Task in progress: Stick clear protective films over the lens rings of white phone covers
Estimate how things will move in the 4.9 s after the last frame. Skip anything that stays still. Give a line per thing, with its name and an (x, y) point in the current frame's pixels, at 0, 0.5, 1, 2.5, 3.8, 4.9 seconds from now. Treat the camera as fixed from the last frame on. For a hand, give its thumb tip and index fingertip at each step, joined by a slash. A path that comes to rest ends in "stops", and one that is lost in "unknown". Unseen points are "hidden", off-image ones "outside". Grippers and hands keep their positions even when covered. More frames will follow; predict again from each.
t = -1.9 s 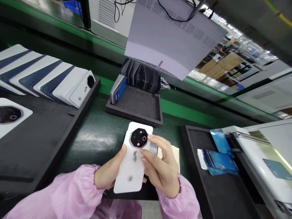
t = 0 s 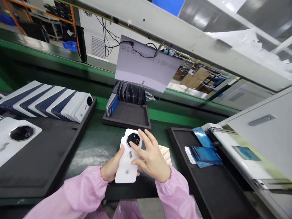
left hand: (123, 143)/(140, 154) (121, 143)/(143, 159) (123, 144)/(144, 161) (120, 140)/(140, 157) (120, 141)/(139, 155) (101, 126)/(97, 120)
right hand: (131, 160)/(131, 143) (149, 157)/(145, 145) (151, 162)/(149, 161) (137, 131)/(135, 133) (133, 138)/(132, 129) (123, 103)/(119, 104)

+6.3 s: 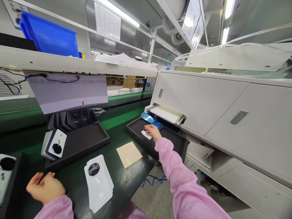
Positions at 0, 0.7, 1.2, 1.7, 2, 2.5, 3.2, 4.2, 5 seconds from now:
stack of white phone covers: (99, 182) (99, 182) (99, 182) (99, 182) (99, 182) (99, 182) (106, 207) (112, 206) hidden
stack of blue-lined white phone covers: (156, 126) (153, 127) (151, 129) (120, 180) (126, 212) outside outside (64, 218) (64, 218)

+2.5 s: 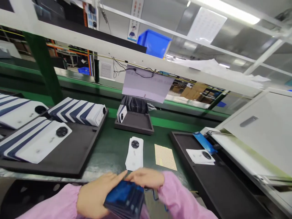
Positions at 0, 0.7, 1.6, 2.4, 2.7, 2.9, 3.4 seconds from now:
stack of white phone covers: (135, 154) (135, 164) (140, 166) (67, 153) (51, 167) (50, 164) (56, 149)
stack of blue-lined white phone covers: (125, 199) (114, 145) (116, 147) stops
right hand: (131, 171)/(128, 176) (140, 161)/(142, 151) (145, 170)/(149, 159) (80, 151)/(73, 151) (73, 156)/(64, 161) (68, 169)/(59, 160) (34, 166)/(52, 137)

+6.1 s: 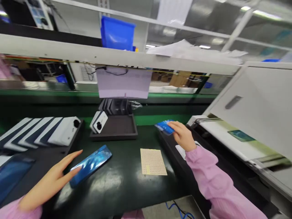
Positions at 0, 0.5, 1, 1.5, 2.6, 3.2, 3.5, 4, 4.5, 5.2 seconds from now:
stack of blue-lined white phone covers: (91, 165) (90, 168) (89, 171) (89, 167) (109, 162) (115, 166) (115, 162) (114, 159) (114, 155) (113, 160)
blue-lined white phone cover: (166, 127) (110, 150) (90, 169) hidden hidden hidden hidden hidden hidden hidden
right hand: (175, 130)/(167, 124) (111, 150)/(110, 145) (81, 185)/(83, 170) (91, 164)/(96, 156) (99, 181)/(111, 142) (115, 159)/(111, 143) (119, 158)/(116, 143) (119, 155)/(118, 141) (111, 157)/(121, 135) (114, 156)/(115, 150)

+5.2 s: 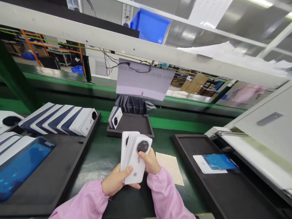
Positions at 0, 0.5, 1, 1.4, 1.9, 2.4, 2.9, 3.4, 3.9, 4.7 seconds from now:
stack of blue-lined white phone covers: (135, 158) (135, 155) (133, 159) (134, 167) (121, 148) (114, 150) (139, 166) (141, 165) (142, 166) (141, 162)
left hand: (133, 166)/(138, 163) (133, 169)/(137, 161) (129, 165)/(137, 160) (134, 183)/(141, 170) (123, 165)/(125, 147) (123, 155)/(128, 150) (140, 180)/(141, 169) (138, 178)/(139, 177) (138, 180)/(138, 180) (136, 175)/(140, 174)
right hand: (138, 153)/(136, 147) (144, 148)/(139, 144) (139, 148)/(136, 144) (141, 150)/(140, 139) (134, 148)/(133, 143) (128, 158)/(132, 148) (144, 152)/(142, 139) (154, 151)/(150, 137) (152, 157)/(148, 139) (158, 151)/(150, 136)

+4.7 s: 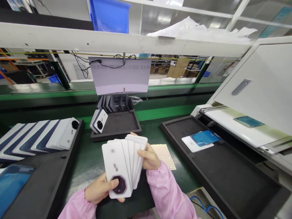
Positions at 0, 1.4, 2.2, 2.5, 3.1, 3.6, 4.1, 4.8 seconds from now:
stack of blue-lined white phone covers: (123, 165) (94, 175) (112, 159) (96, 163) (105, 161) (102, 163) (97, 163) (98, 163)
right hand: (137, 150)/(131, 136) (102, 191)/(86, 182) (113, 163)/(113, 153) (105, 184)/(101, 163) (116, 158)/(116, 152) (115, 159)/(116, 150) (126, 149)/(127, 145) (123, 152)/(123, 147)

